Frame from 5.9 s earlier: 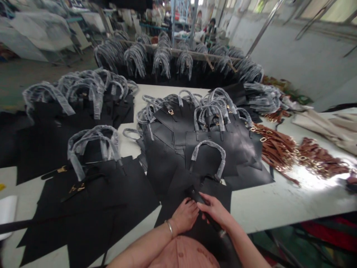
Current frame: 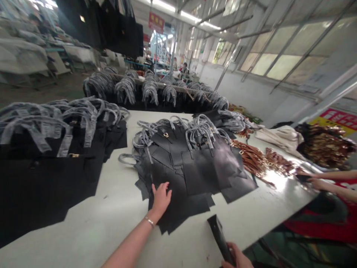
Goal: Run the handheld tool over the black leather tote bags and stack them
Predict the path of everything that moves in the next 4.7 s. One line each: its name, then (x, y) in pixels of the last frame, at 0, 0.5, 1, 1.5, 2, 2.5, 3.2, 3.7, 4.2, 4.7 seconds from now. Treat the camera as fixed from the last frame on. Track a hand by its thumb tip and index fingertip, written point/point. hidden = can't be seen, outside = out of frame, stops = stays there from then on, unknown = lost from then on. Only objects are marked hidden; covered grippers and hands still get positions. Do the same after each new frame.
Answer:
black handheld tool with hose: hidden hidden (244, 232) (241, 213) (243, 209) (239, 203) (228, 209) (232, 210) (235, 208) (214, 211)
black leather tote bag with wrapped handle: (200, 171) (203, 172) (207, 207) (210, 214) (209, 216) (207, 219) (206, 226) stops
left hand: (168, 189)/(169, 183) (192, 181)/(188, 179) (183, 222)/(181, 217) (214, 207)/(214, 193) unknown

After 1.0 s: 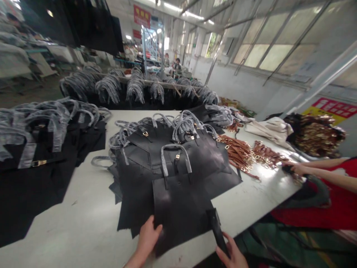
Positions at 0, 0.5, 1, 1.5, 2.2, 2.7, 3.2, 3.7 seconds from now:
black handheld tool with hose: (218, 232) (217, 212) (218, 209) (214, 202) (202, 210) (206, 210) (209, 208) (186, 213)
black leather tote bag with wrapped handle: (181, 208) (182, 215) (180, 219) (179, 222) (176, 229) (178, 229) stops
left hand: (157, 225)/(156, 220) (190, 207)/(192, 193) unknown
right hand: (217, 247)/(218, 235) (215, 214)/(216, 209) (212, 203)/(212, 203) (210, 199)/(210, 197) (199, 208)/(198, 203) (204, 211)/(204, 205) (206, 208)/(207, 201) (184, 217)/(184, 206)

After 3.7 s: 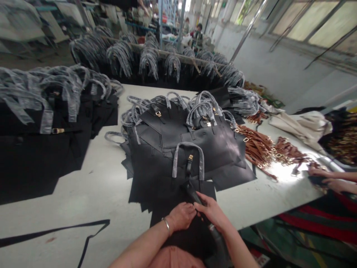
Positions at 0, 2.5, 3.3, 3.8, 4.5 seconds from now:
black handheld tool with hose: (196, 199) (178, 190) (191, 187) (201, 188) (207, 188)
black leather tote bag with wrapped handle: (185, 212) hidden (186, 218) (192, 220) (192, 220)
right hand: (194, 203)/(194, 192) (178, 203)/(180, 187) (187, 201)/(189, 199) (197, 200)/(199, 199) (201, 201)/(202, 199)

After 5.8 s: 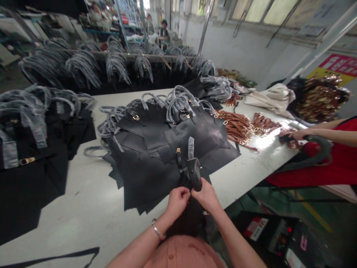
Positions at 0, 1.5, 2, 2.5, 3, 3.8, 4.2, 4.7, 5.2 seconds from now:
black handheld tool with hose: (195, 175) (197, 181) (216, 193) (227, 212) (228, 222) (215, 198) (205, 195) (173, 191) (178, 193)
black leather tote bag with wrapped handle: (189, 208) (183, 205) (182, 201) (166, 200) (171, 190) (177, 204) stops
left hand: (190, 193)/(190, 197) (178, 185)/(176, 185) (157, 177)/(156, 178) (186, 209)/(190, 198) (200, 193)/(201, 181) (208, 219)/(209, 201) (188, 201)/(189, 191) (185, 209)/(188, 210) (185, 207)/(189, 206)
right hand: (194, 188)/(196, 186) (195, 197)/(196, 190) (214, 201)/(216, 192) (226, 220)/(227, 209) (227, 228)/(227, 216) (212, 204)/(214, 193) (201, 199)/(203, 189) (174, 198)/(173, 185) (177, 202)/(176, 186)

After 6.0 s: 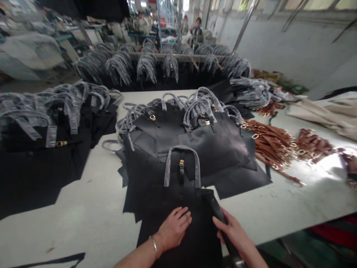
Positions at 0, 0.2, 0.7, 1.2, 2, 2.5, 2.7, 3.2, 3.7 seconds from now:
black handheld tool with hose: (216, 211) (215, 212) (216, 196) (209, 196) (210, 196) (215, 209) (217, 214) (219, 224) (207, 231)
black leather tote bag with wrapped handle: (180, 223) (179, 223) (183, 204) (183, 189) (176, 201) (181, 214) (183, 220) stops
left hand: (185, 230)/(194, 221) (187, 206)/(188, 198) (187, 170)/(187, 170) (194, 184)/(194, 179) (184, 197)/(187, 197) unknown
right hand: (213, 214)/(213, 206) (212, 219)/(216, 205) (212, 205)/(217, 191) (205, 218)/(205, 197) (206, 213)/(211, 192) (208, 182)/(211, 170) (215, 229)/(221, 209) (217, 242)/(225, 220) (207, 252)/(207, 224)

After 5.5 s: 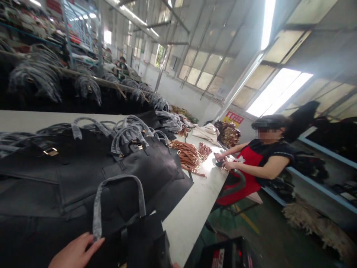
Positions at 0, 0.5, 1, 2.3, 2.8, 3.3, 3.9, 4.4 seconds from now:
black handheld tool with hose: hidden hidden (184, 236) (166, 226) (156, 249) (151, 243) (142, 257) outside
black leather tote bag with wrapped handle: hidden hidden (139, 239) hidden outside outside outside outside

